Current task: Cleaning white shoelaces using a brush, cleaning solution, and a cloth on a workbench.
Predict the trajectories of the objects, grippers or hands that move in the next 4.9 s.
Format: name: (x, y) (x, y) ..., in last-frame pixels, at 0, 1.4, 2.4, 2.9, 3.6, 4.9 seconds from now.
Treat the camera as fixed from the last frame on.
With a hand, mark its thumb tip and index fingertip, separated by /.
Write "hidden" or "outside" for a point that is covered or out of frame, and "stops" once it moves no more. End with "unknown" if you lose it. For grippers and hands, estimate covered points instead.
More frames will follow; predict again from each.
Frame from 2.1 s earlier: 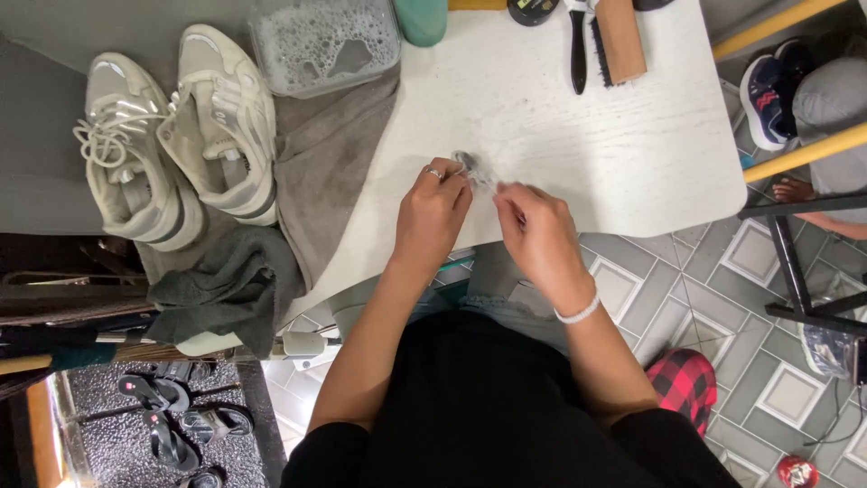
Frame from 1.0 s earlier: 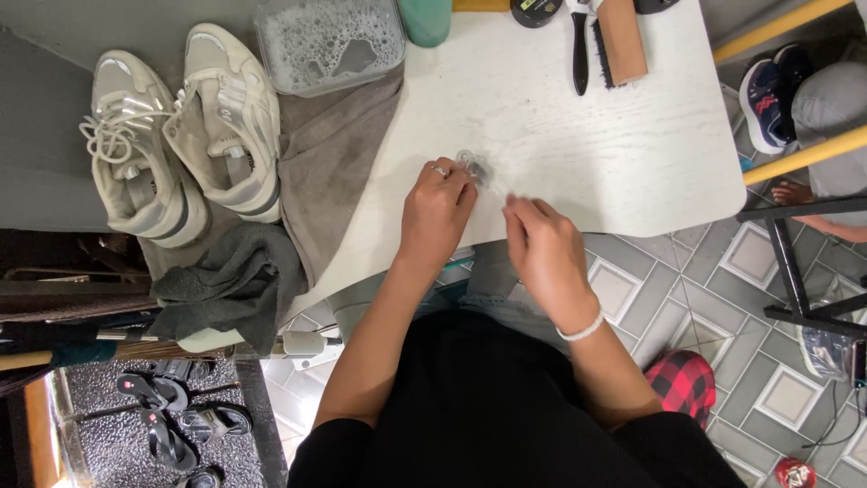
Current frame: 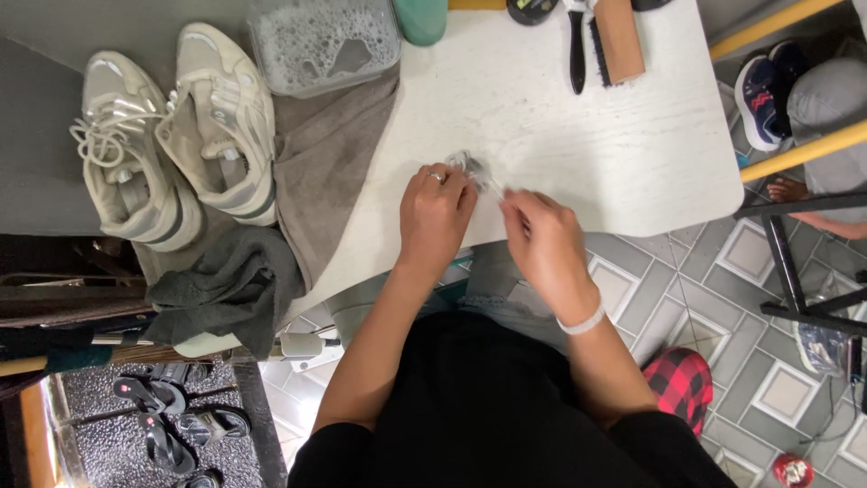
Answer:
white shoelace: (465, 168) (467, 171) (472, 167) (479, 178) (476, 175) (469, 172)
clear-handled toothbrush: (503, 194) (494, 183) (524, 200) (511, 221) (499, 206) (503, 199)
right hand: (507, 199)/(503, 208) (496, 189)/(498, 203) (530, 205)/(527, 211) (515, 228)/(510, 233) (502, 216)/(501, 222) (506, 208)/(502, 217)

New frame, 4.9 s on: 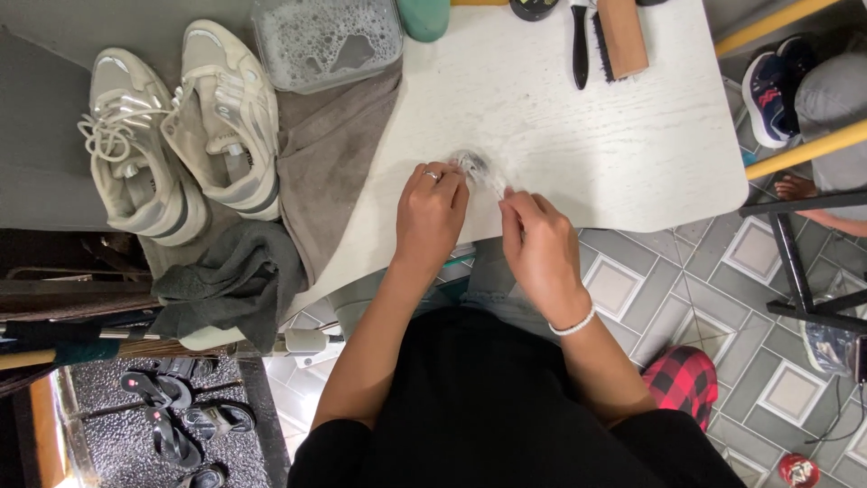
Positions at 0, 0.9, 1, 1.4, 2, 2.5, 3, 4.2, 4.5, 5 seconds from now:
clear-handled toothbrush: (504, 194) (502, 183) (497, 185) (486, 190) (485, 181) (486, 179) (499, 187) (525, 197) (506, 173) (504, 182)
left hand: (461, 177)/(463, 180) (465, 185)/(466, 167) (459, 181)/(463, 167) (456, 182)/(459, 180) (456, 181)/(458, 182) (457, 183)/(458, 181) (455, 184)/(457, 183) (463, 178)/(460, 168) (463, 175)/(467, 158) (462, 174)/(466, 159)
right hand: (507, 202)/(503, 211) (507, 197)/(501, 192) (501, 200)/(493, 198) (491, 202)/(488, 203) (489, 189)/(485, 190) (489, 191)/(485, 192) (504, 203)/(498, 204) (533, 209)/(527, 216) (512, 185)/(507, 189) (512, 189)/(508, 203)

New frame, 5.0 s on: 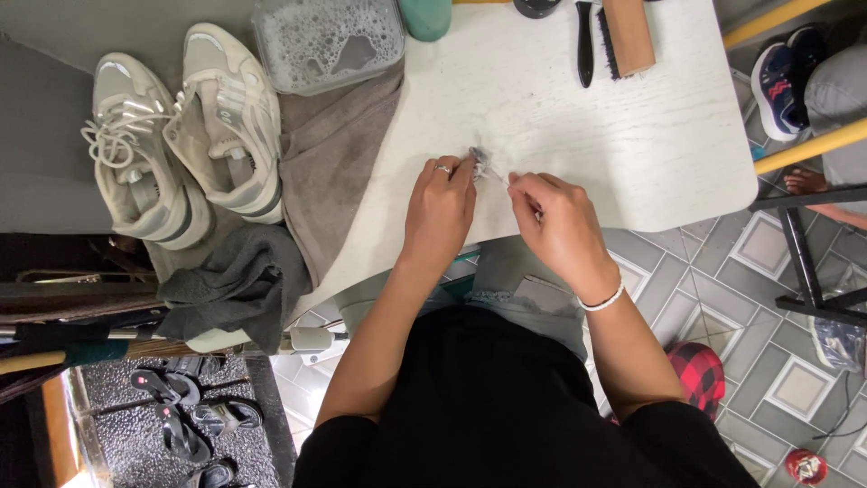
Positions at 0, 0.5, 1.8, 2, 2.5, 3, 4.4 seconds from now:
clear-handled toothbrush: (508, 183) (520, 184) (505, 192) (509, 203) (500, 189) (556, 202) (546, 205)
left hand: (466, 175)/(470, 160) (466, 175)/(469, 163) (468, 178)/(472, 175) (468, 181)/(470, 178) (465, 180)/(468, 177) (480, 209)/(454, 156) (467, 166)/(471, 148)
right hand: (517, 190)/(513, 204) (532, 189)/(524, 204) (508, 205)/(505, 205) (508, 214)/(506, 215) (504, 202)/(499, 206) (565, 213)/(559, 211) (551, 216)/(547, 211)

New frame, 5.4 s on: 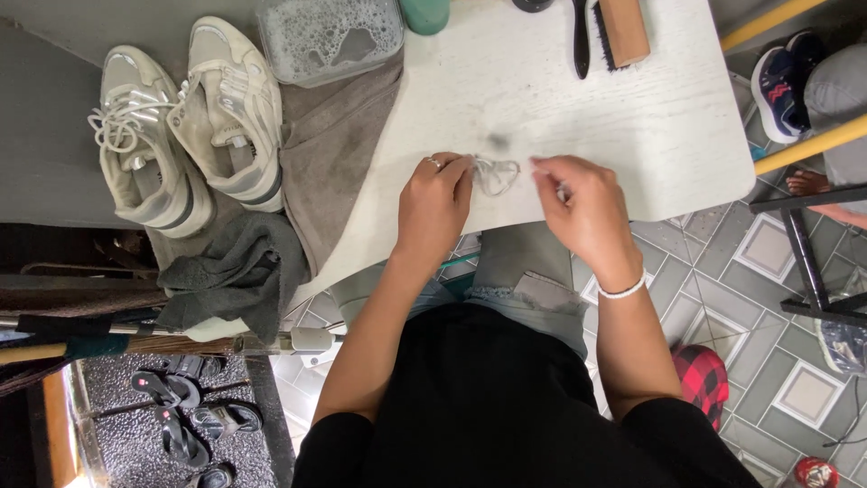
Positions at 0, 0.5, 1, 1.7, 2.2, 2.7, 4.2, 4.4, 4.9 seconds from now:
white shoelace: (492, 174) (484, 173) (483, 171) (477, 159) (473, 158) (485, 157) (484, 158) (488, 157) (471, 139)
clear-handled toothbrush: (532, 165) (529, 203) (517, 177) (503, 175) (513, 192) (511, 165) (551, 182) (548, 165) (565, 149)
left hand: (469, 171)/(470, 164) (473, 177)/(477, 158) (470, 178)/(475, 175) (473, 187)/(475, 174) (463, 171)/(464, 163) (467, 168)/(469, 162) (461, 171)/(466, 153) (479, 176)/(471, 153) (466, 137)/(472, 137)
right hand: (540, 174)/(529, 169) (538, 213)/(527, 211) (529, 189)/(520, 192) (511, 186)/(506, 192) (518, 202)/(515, 206) (519, 171)/(512, 174) (561, 196)/(554, 194) (560, 175)/(553, 167) (573, 157)/(571, 149)

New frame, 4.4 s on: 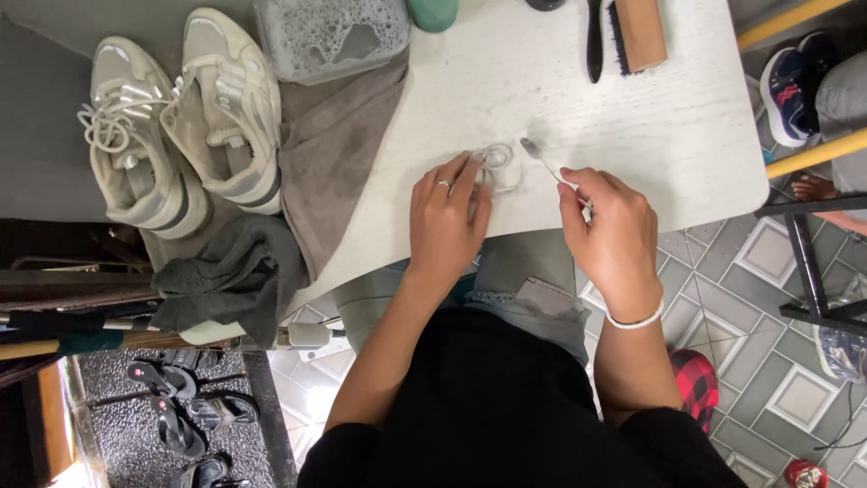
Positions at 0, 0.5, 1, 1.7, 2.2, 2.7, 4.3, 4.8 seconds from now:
white shoelace: (494, 165) (478, 147) (474, 144) (467, 148) (448, 159) (416, 164) (473, 156) (488, 141)
clear-handled toothbrush: (557, 176) (575, 159) (578, 163) (574, 164) (572, 159) (568, 152) (601, 166) (601, 166)
left hand: (485, 185)/(478, 161) (473, 145)/(479, 145) (465, 148)/(475, 121) (472, 157)/(465, 113) (457, 151)/(463, 155) (435, 147)/(434, 183) (468, 209)/(443, 165) (467, 180)/(473, 159)
right hand: (569, 187)/(562, 178) (583, 167)/(581, 159) (586, 175)/(584, 164) (582, 173)/(580, 165) (577, 170)/(578, 161) (574, 155)/(571, 160) unknown

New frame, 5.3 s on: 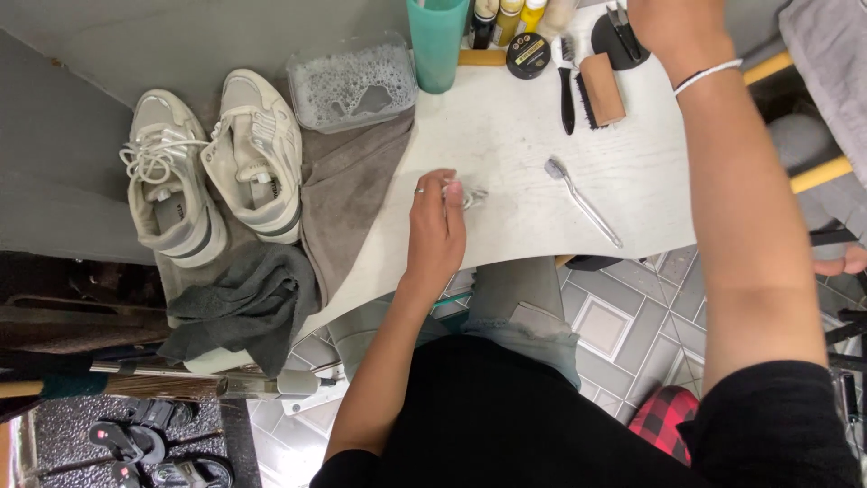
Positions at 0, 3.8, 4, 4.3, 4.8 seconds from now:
white shoelace: (467, 198) (427, 214) (414, 210) (429, 211) (443, 177)
round black container: (619, 41) hidden hidden (573, 60) (591, 71)
left hand: (454, 187)/(458, 194) (439, 202)/(456, 212) (427, 204)/(431, 234) (426, 197)/(431, 224) (442, 132)/(434, 184)

